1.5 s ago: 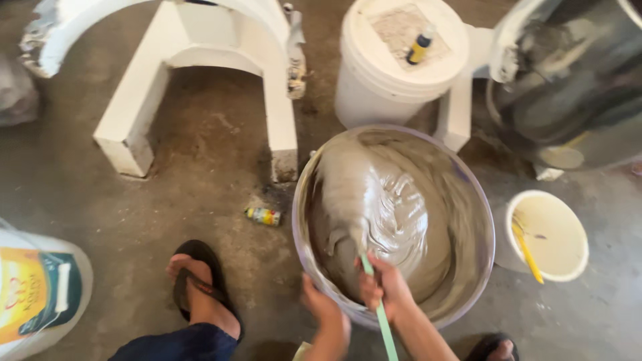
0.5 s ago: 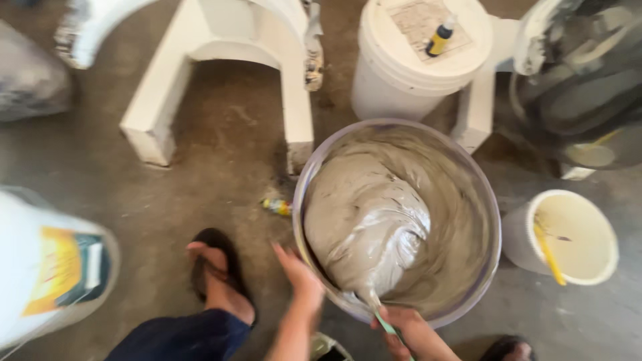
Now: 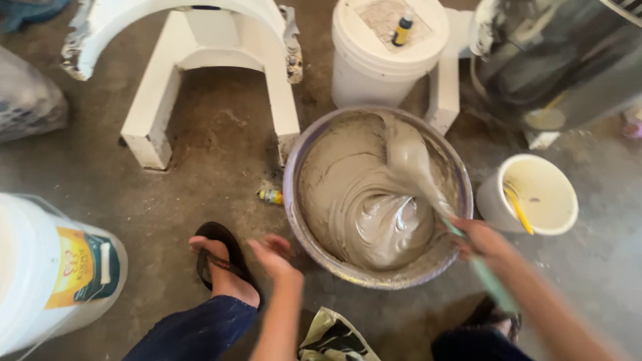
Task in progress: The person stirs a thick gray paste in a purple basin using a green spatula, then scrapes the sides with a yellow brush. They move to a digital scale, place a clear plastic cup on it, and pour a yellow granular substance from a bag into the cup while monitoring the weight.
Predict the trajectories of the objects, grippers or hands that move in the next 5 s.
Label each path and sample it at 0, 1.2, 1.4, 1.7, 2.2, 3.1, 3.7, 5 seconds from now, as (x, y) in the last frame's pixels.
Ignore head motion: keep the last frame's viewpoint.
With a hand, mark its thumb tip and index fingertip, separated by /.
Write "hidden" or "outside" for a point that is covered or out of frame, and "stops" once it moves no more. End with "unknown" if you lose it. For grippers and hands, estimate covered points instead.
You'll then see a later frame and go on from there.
green long-handled spatula: (451, 226) (431, 170) stops
yellow spatula brush: (518, 208) (509, 215) (544, 211) (524, 198) (512, 180) (419, 97) (330, 125) (525, 176)
left hand: (250, 242)/(279, 241) (286, 204)/(299, 205) (267, 193)/(281, 193) (257, 197)/(264, 206) (278, 200)/(280, 195) (273, 211)/(290, 203) (226, 215)/(248, 202) (270, 191)/(287, 188)
right hand: (452, 218)/(439, 228) (500, 214)/(510, 213) (532, 213)/(539, 207) (542, 214)/(539, 199) (526, 191)/(525, 185) (433, 103)/(423, 97) (347, 123)/(336, 124) (547, 186)/(527, 177)

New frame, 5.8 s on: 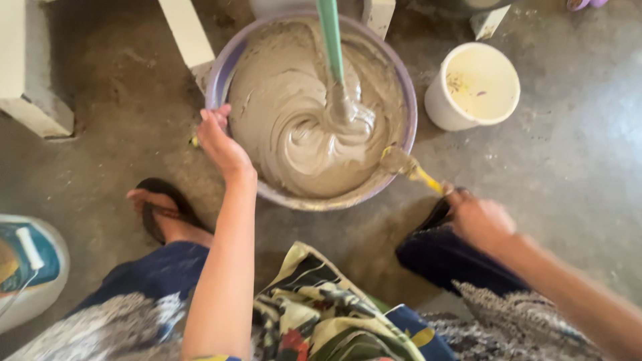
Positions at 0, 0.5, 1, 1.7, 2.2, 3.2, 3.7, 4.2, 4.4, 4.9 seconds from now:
yellow spatula brush: (437, 187) (333, 227) (429, 166) (418, 191) (284, 155) (268, 13) (445, 61) (410, 13) (470, 78) (415, 37)
left hand: (205, 116)/(224, 116) (145, 117)/(173, 111) (140, 127)/(168, 116) (175, 124)/(192, 111) (155, 130)/(173, 113) (195, 109)/(198, 91) (202, 83)/(206, 62) (206, 80)/(215, 59) (213, 80)/(222, 57) (214, 82)/(224, 57)
right hand: (460, 213)/(448, 186) (342, 264)/(345, 230) (434, 184)/(431, 160) (422, 203)/(412, 199) (278, 151)/(278, 153) (281, 19)/(277, 25) (459, 63)/(450, 68) (421, 15)/(390, 18) (491, 91)/(486, 82) (427, 47)/(407, 37)

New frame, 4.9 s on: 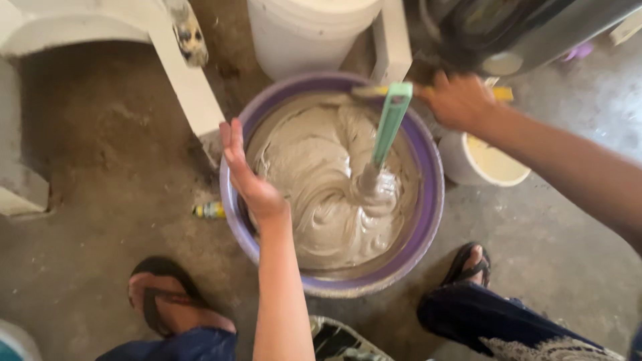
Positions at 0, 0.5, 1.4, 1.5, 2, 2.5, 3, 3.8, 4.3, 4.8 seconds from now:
yellow spatula brush: (426, 92) (437, 250) (366, 198) (381, 206) (416, 243) (476, 237) (459, 244) (445, 239) (492, 230) (495, 212)
left hand: (229, 158)/(236, 124) (191, 154)/(193, 119) (186, 157)/(181, 129) (210, 159)/(203, 130) (278, 154)/(275, 124) (265, 158)/(254, 125) (260, 168)/(260, 133) (266, 168)/(264, 135) (277, 172)/(275, 142) (282, 176)/(277, 144)
right hand: (439, 104)/(417, 92) (446, 263)/(440, 260) (377, 210)/(366, 197) (401, 227)/(386, 205) (432, 264)/(420, 247) (492, 255)/(472, 231) (473, 245)/(462, 242) (456, 247)/(445, 239) (502, 242)/(489, 227) (514, 227)/(493, 207)

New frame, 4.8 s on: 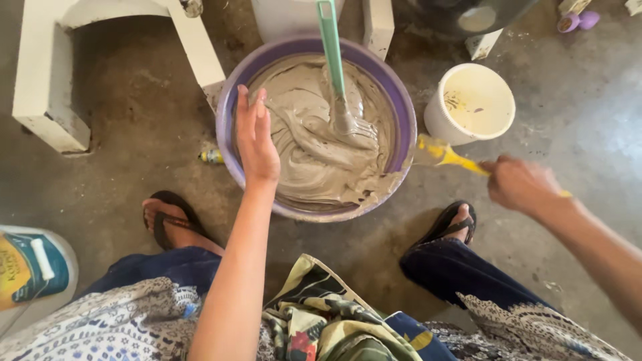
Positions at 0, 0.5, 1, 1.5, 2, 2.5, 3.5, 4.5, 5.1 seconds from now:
green long-handled spatula: (336, 74) (336, 74) (336, 74) (336, 74) (336, 74) (336, 74) (335, 72) (300, 134) (315, 142)
yellow spatula brush: (481, 170) (432, 216) (461, 144) (428, 227) (461, 139) (385, 218) (460, 132) (405, 158) (398, 155)
left hand: (262, 111)/(263, 91) (264, 111)/(264, 93) (268, 117)/(270, 100) (279, 112)/(282, 95) (264, 111)/(268, 92) (246, 101)/(248, 81) (351, 37)/(347, 23) (265, 98)/(281, 108) (275, 102)/(291, 111)
right hand: (499, 183)/(481, 167) (452, 239)/(434, 212) (472, 160)/(465, 140) (443, 249)/(437, 227) (461, 142)/(454, 131) (388, 226)/(380, 221) (469, 140)/(453, 126) (416, 173)/(402, 157) (405, 169)/(387, 141)

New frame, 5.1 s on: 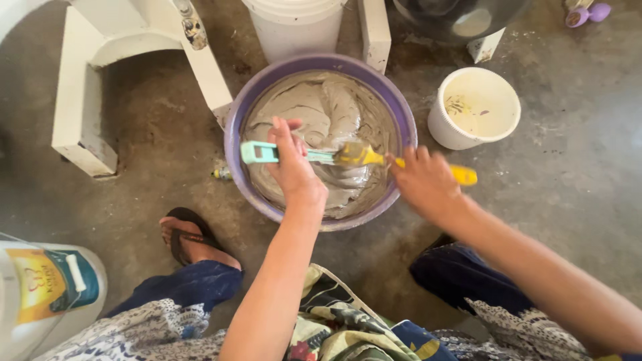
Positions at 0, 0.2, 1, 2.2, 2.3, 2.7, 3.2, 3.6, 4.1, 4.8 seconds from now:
green long-handled spatula: (309, 155) (282, 140) (288, 138) (289, 142) (288, 141) (301, 146) (256, 156) (245, 165) (237, 177) (231, 186)
yellow spatula brush: (399, 163) (401, 144) (383, 171) (361, 153) (361, 164) (373, 162) (386, 172) (376, 198) (377, 188) (367, 173)
left hand: (273, 121)/(290, 128) (242, 101)/(260, 109) (265, 97)/(272, 107) (236, 99)/(253, 115) (236, 98)/(251, 116) (284, 116)/(285, 133) (184, 115)/(206, 144) (149, 152)/(177, 164) (139, 169)/(168, 187) (132, 178)/(159, 197)
right hand: (407, 176)/(387, 150) (406, 162)/(385, 137) (389, 188)/(378, 168) (378, 173)/(355, 151) (375, 187)/(357, 162) (392, 190)/(378, 167) (398, 194)/(386, 174) (382, 221)/(373, 189) (383, 208)/(373, 188) (377, 195)/(368, 177)

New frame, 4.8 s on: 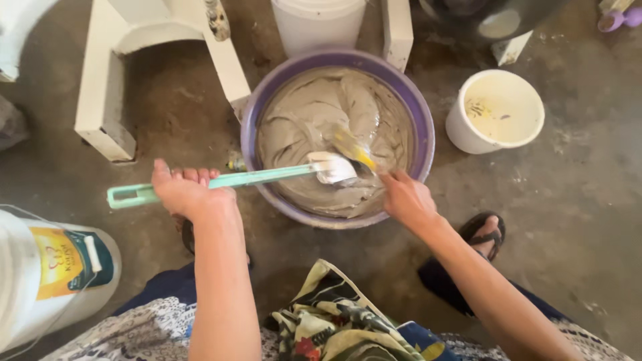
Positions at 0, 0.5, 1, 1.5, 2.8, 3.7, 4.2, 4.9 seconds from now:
green long-handled spatula: (246, 178) (221, 149) (238, 161) (237, 165) (207, 144) (204, 153) (190, 157) (153, 158)
yellow spatula brush: (381, 172) (397, 175) (369, 196) (376, 191) (434, 217) (473, 220) (445, 235) (415, 216)
left hand: (151, 165)/(176, 186) (127, 97)/(154, 122) (137, 136)/(179, 162) (144, 141)/(179, 163) (30, 131)/(93, 151) (68, 138)/(138, 153) (77, 143)/(140, 159) (37, 163)/(94, 166)
right hand: (389, 195)/(382, 176) (403, 187)/(395, 169) (377, 220)/(373, 190) (385, 214)/(380, 196) (448, 229)/(436, 212) (469, 222)/(467, 228) (455, 247)/(441, 226) (416, 214)/(410, 215)

